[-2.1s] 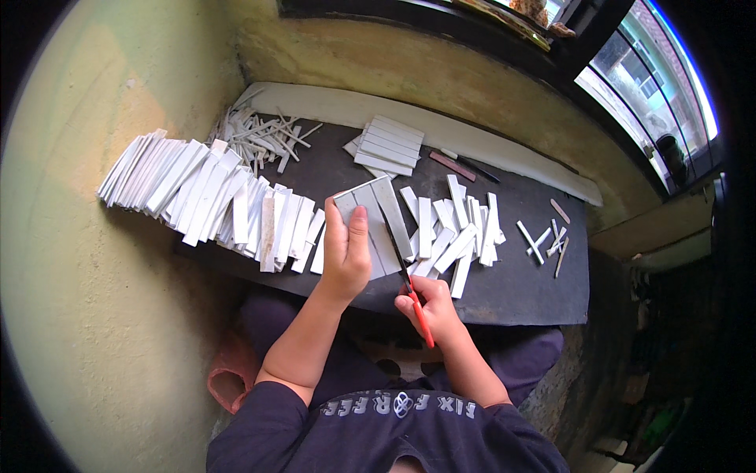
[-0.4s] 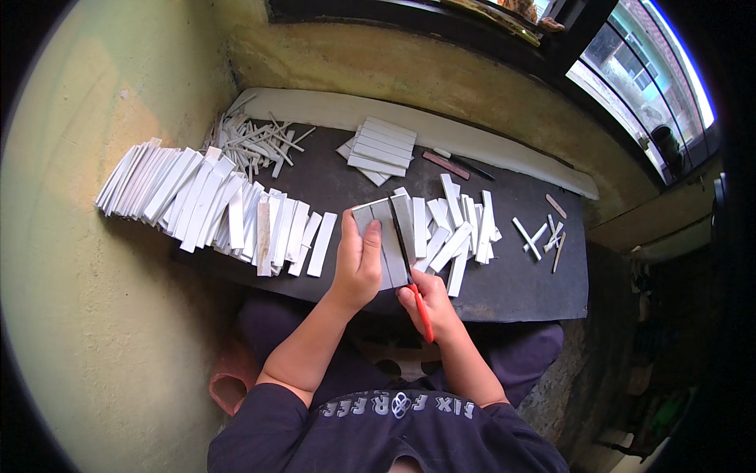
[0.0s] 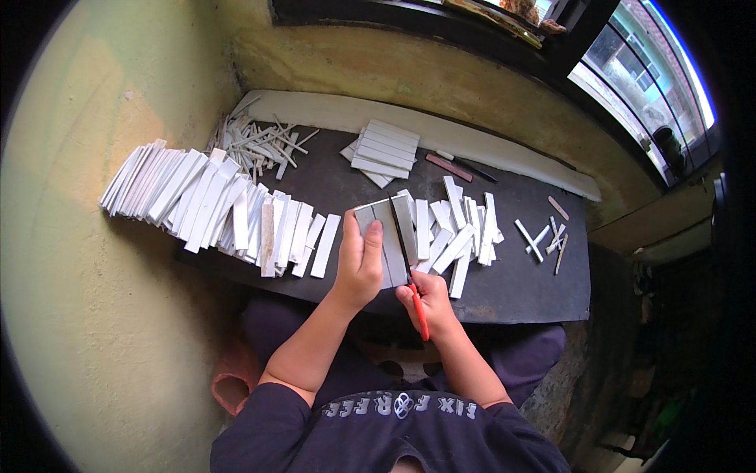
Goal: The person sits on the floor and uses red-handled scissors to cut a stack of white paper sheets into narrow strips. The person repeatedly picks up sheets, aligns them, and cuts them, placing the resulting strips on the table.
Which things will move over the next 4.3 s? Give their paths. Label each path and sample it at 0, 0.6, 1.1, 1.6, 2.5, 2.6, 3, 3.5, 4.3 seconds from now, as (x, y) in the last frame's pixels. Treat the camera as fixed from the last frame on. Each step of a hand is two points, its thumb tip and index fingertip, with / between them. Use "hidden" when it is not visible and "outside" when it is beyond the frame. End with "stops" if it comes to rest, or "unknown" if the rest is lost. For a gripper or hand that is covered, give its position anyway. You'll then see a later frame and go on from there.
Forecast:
red-handled scissors: (409, 274) (406, 273) (405, 271) (412, 255) (444, 224) (455, 223) (414, 285) (405, 287) (400, 289)
narrow lined white sheet: (380, 244) (377, 240) (377, 238) (383, 245) (366, 216) (374, 214) (372, 220) (368, 210) (361, 209)
left hand: (375, 223)/(378, 214) (370, 218)/(374, 208) (369, 215)/(373, 208) (382, 221)/(388, 213) (361, 203)/(360, 190) (369, 205)/(366, 190) (366, 220)/(366, 201) (362, 220)/(354, 192) (357, 223)/(348, 192)
right hand: (391, 289)/(409, 295) (388, 284)/(407, 293) (391, 281)/(407, 293) (405, 263)/(408, 289) (438, 229)/(423, 256) (448, 229)/(430, 252) (407, 322)/(412, 302) (392, 325)/(401, 301) (384, 322)/(400, 304)

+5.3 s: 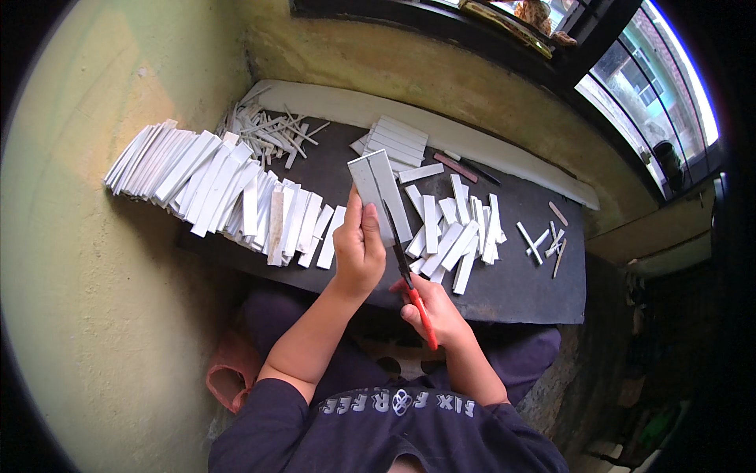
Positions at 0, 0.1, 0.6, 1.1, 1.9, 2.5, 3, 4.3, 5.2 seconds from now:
red-handled scissors: (408, 279) (408, 279) (406, 277) (402, 274) (398, 279) (407, 281) (405, 281) (404, 281) (428, 290)
narrow lined white sheet: (380, 199) (381, 198) (378, 196) (373, 195) (361, 209) (385, 226) (383, 225) (387, 226) (419, 253)
left hand: (372, 207)/(361, 174) (372, 207)/(363, 176) (369, 206)/(368, 180) (365, 205)/(361, 177) (338, 194)/(333, 170) (367, 211)/(355, 189) (364, 205)/(354, 185) (371, 209)/(362, 191) (412, 234)/(403, 213)
right hand: (395, 312)/(400, 290) (394, 312)/(400, 291) (390, 309)/(407, 297) (386, 306)/(411, 296) (384, 306)/(413, 304) (397, 309)/(407, 304) (396, 307)/(405, 300) (384, 296)/(408, 300) (414, 304)/(417, 303)

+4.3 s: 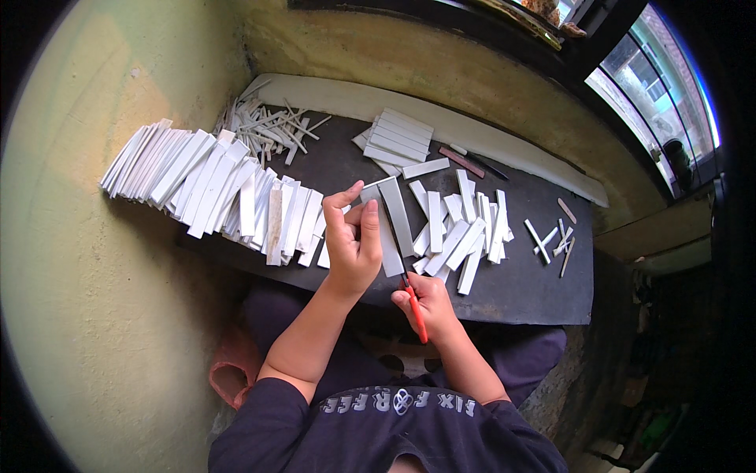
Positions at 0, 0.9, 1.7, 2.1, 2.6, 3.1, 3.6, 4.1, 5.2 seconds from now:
red-handled scissors: (406, 280) (431, 290) (438, 296) (437, 295) (438, 293) (441, 285) (443, 286) (453, 284) (501, 265)
narrow lined white sheet: (387, 226) (422, 253) (433, 257) (431, 256) (430, 257) (434, 259) (435, 260) (438, 260) (423, 251)
left hand: (370, 207)/(361, 188) (414, 233)/(404, 211) (419, 234)/(407, 213) (418, 237)/(407, 215) (422, 236)/(411, 216) (426, 239)/(415, 221) (430, 238)/(419, 222) (437, 237)/(429, 226) (405, 184)/(403, 165)
right hand: (386, 297)/(410, 299) (416, 306)/(420, 303) (430, 315)/(435, 317) (427, 309)/(427, 317) (437, 305)/(415, 312) (429, 302)/(434, 314) (434, 297)/(435, 316) (449, 282)/(445, 319) (527, 270)/(486, 302)

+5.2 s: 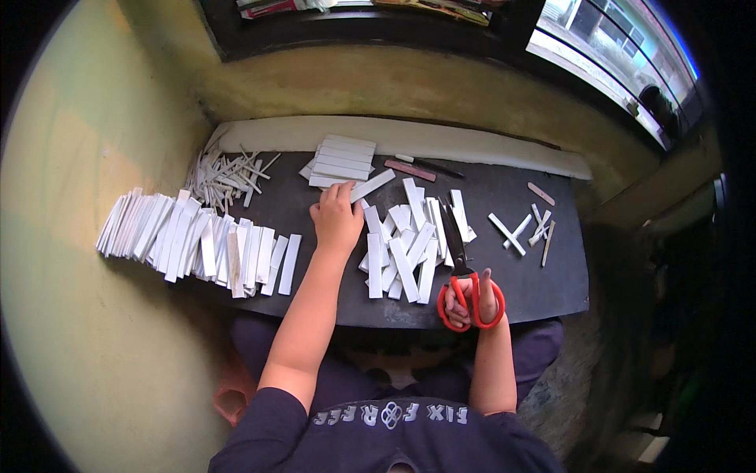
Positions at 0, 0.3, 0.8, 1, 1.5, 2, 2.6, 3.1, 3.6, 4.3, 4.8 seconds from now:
red-handled scissors: (462, 267) (464, 266) (461, 262) (462, 262) (461, 264) (464, 280) (446, 303) (399, 290) (366, 284) (363, 283) (359, 280)
wide lined white sheet: (343, 161) (343, 161) (343, 161) (347, 160) (350, 166) (389, 220) (408, 228) (341, 215) (308, 220) (305, 217) (301, 216)
white paper strip: (372, 184) (384, 208) (386, 233) stops
left hand: (358, 204)/(352, 186) (375, 239)/(366, 221) (361, 203)/(336, 179) (355, 181)/(316, 156) (370, 188)/(321, 150) (391, 272)/(342, 207) (399, 309)/(337, 229) (361, 242)/(370, 237) (323, 240)/(330, 230) (317, 240)/(322, 227) (312, 237)/(321, 228)
right hand: (491, 268)/(452, 308) (492, 264)/(454, 307) (488, 260)/(453, 303) (490, 260)/(453, 304) (488, 263)/(449, 306) (490, 292)/(437, 308) (436, 334)/(437, 323) (388, 322)/(392, 305) (355, 313)/(356, 293) (348, 317)/(356, 291) (341, 313)/(356, 294)

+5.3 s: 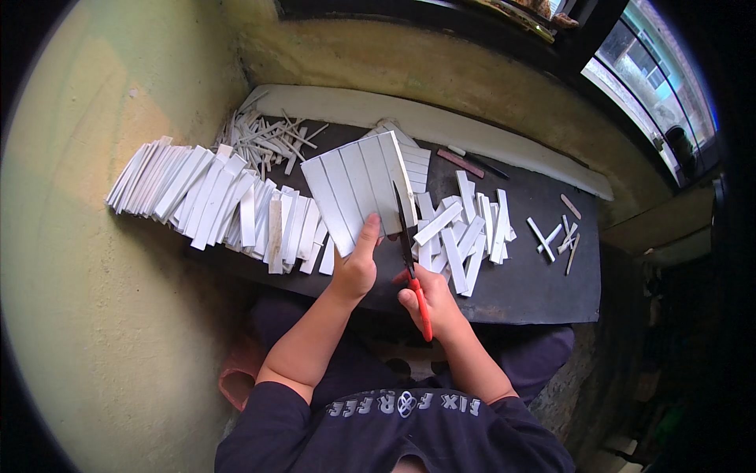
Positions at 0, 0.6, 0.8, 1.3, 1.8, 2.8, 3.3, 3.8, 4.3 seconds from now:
wide lined white sheet: (358, 192) (353, 188) (352, 188) (350, 189) (353, 187) (369, 222) (369, 223) (368, 221) (361, 219)
left hand: (372, 216)/(377, 201) (367, 213)/(373, 200) (365, 215)/(373, 203) (363, 215)/(372, 205) (359, 222)/(362, 204) (370, 225)/(377, 211) (373, 227)/(378, 211) (371, 223)/(376, 210) (364, 219)/(369, 206)
right hand: (391, 295)/(404, 284) (390, 281)/(408, 289) (390, 281)/(410, 291) (387, 281)/(412, 292) (390, 278)/(412, 291) (406, 291)/(413, 299) (401, 285)/(410, 293) (397, 276)/(410, 295) (392, 273)/(413, 293)

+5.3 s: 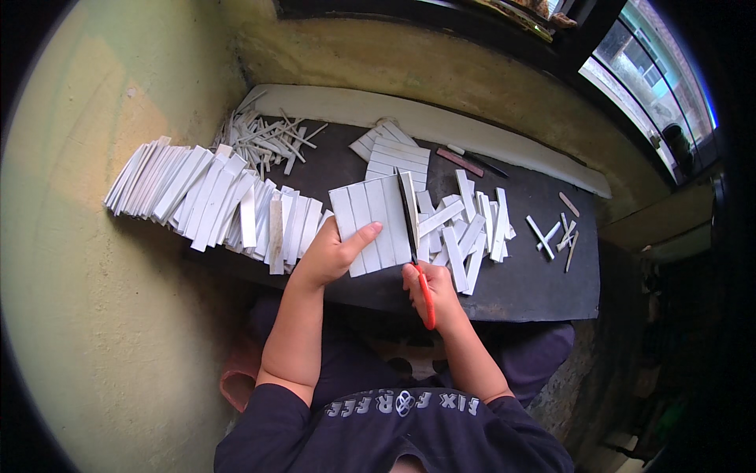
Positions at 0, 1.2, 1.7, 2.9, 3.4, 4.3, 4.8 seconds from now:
red-handled scissors: (416, 258) (413, 253) (417, 251) (405, 272) stops
wide lined white sheet: (371, 225) (369, 221) (375, 218) (344, 183) stops
left hand: (377, 226)/(380, 213) (375, 220)/(378, 209) (380, 244)/(383, 226) (360, 215)/(355, 197) (366, 217)/(360, 195) unknown
right hand: (403, 266)/(409, 288) (401, 259)/(408, 285) (405, 256)/(409, 284) (391, 306)/(406, 291) (396, 297)/(405, 288) (394, 294)/(408, 293) (388, 294)/(412, 295)

